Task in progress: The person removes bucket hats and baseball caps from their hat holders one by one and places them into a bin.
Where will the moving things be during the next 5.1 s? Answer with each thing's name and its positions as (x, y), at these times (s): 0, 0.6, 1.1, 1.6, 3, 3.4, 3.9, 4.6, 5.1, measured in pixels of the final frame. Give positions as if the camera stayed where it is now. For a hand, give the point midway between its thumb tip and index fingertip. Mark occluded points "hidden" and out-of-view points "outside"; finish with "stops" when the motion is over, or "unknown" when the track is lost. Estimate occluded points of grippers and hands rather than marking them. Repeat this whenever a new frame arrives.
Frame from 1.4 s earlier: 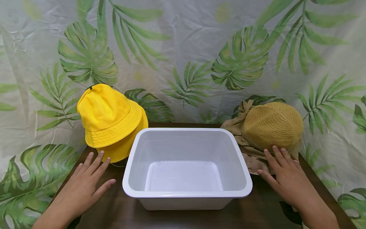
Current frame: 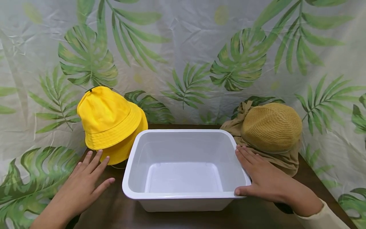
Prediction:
left hand: (115, 167) (110, 154) (109, 128) (104, 100) (101, 88) (103, 90) (105, 91) (105, 86) (111, 79)

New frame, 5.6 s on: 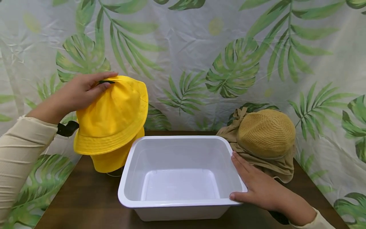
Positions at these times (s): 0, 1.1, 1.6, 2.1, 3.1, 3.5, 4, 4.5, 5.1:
yellow bucket hat with green sprout: (112, 116) (137, 119) (164, 140) (176, 166) (181, 182) (181, 185) stops
left hand: (118, 81) (145, 80) (177, 107) (193, 136) (207, 161) (202, 170) (199, 169) (193, 156) (157, 125)

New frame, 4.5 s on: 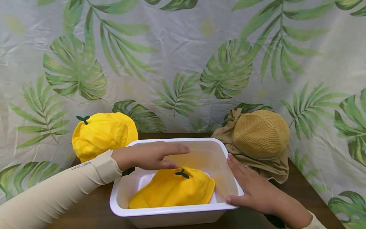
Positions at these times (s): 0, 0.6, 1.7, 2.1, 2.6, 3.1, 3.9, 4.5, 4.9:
left hand: (186, 158) (149, 127) (100, 107) (92, 103) (100, 112) (99, 118) (103, 118) (97, 102) (104, 112)

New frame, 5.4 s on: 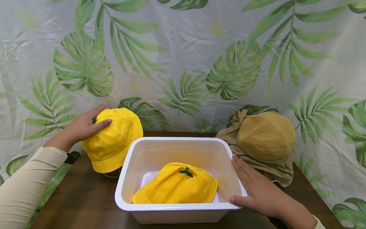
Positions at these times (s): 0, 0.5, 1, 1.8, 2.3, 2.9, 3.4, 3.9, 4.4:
yellow bucket hat with green sprout: (112, 139) (111, 139) (110, 138) (104, 134) (102, 127) (117, 118) (142, 124) (169, 144) (180, 170)
left hand: (112, 113) (112, 112) (113, 109) (112, 103) (108, 94) (125, 84) (151, 93) (183, 117) (200, 145)

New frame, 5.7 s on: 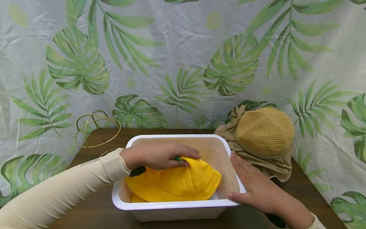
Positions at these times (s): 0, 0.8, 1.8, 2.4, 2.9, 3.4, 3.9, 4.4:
left hand: (196, 162) (195, 168) (173, 155) (132, 174) (133, 178) stops

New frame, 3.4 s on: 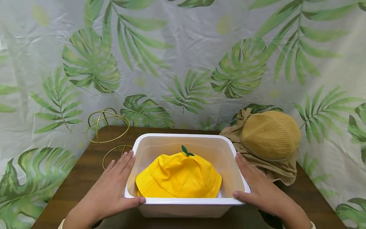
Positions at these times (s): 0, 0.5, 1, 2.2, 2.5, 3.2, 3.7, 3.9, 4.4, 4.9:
tan woven sun hat with bow: (265, 141) (265, 141) (265, 141) (263, 141) (263, 142) (263, 142) (264, 141) (264, 140) (266, 137) (267, 132)
right hand: (236, 173) (251, 161) (278, 133) (274, 122) (274, 122) (276, 122) (278, 120) (280, 119) (284, 116) (288, 111)

